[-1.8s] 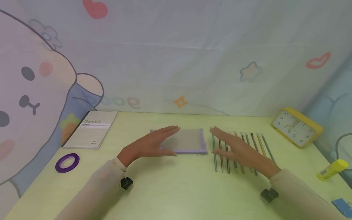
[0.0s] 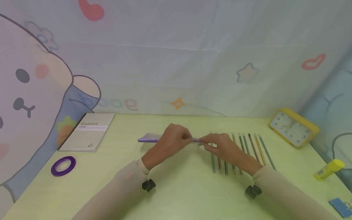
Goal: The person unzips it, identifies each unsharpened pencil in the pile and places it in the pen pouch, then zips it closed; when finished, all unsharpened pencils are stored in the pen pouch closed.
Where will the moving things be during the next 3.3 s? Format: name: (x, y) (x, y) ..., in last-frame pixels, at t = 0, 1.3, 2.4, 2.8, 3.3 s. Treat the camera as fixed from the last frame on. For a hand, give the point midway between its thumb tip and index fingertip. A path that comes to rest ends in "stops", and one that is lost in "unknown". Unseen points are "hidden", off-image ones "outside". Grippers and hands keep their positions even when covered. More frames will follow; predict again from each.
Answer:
purple mesh zipper pen pouch: (169, 140) (178, 134) (179, 136) (177, 139) (174, 143)
left hand: (190, 139) (142, 130) (157, 133) (164, 136) (169, 140)
right hand: (198, 142) (207, 136) (203, 134) (201, 134) (200, 130)

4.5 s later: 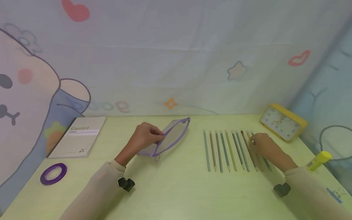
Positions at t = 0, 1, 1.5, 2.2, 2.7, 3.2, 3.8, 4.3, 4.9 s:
yellow unsharpened pencil: (257, 155) (242, 134) (200, 145) (173, 140) hidden hidden hidden hidden hidden
gray-blue unsharpened pencil: (243, 151) (243, 151) (243, 151) (243, 151) (243, 151) (243, 151) (243, 151) (243, 151) (233, 137)
right hand: (245, 144) (234, 124) (196, 134) (177, 129) (183, 130) (223, 127) (235, 139) (237, 144) (226, 129)

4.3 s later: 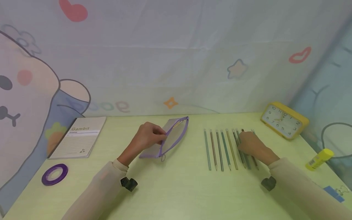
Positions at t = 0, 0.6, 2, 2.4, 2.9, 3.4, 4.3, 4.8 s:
gray-blue unsharpened pencil: (244, 150) (233, 136) (176, 142) (173, 138) hidden hidden hidden hidden
right hand: (237, 143) (226, 127) (175, 133) (173, 131) (177, 127) (215, 126) (225, 146) (225, 145)

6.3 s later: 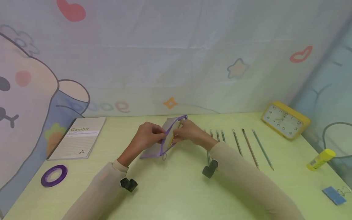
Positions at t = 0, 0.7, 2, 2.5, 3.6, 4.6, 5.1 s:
dark striped unsharpened pencil: (218, 137) (218, 137) (218, 137) (220, 151) (179, 138) (175, 126) hidden
right hand: (172, 130) (174, 127) (214, 142) (213, 144) (177, 134) (176, 128) (198, 125)

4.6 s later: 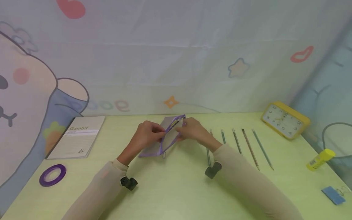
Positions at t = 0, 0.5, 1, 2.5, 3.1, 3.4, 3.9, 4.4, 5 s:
light teal unsharpened pencil: (208, 152) (208, 152) (208, 150) (180, 139) (171, 140) (170, 139) (169, 129) (169, 127) hidden
left hand: (165, 132) (164, 132) (163, 132) (165, 132) (166, 133) (165, 133) (163, 131) (162, 130) (161, 139)
right hand: (176, 127) (198, 125) (201, 143) (176, 131) (170, 132) (169, 132) (172, 130) (164, 154) (164, 144)

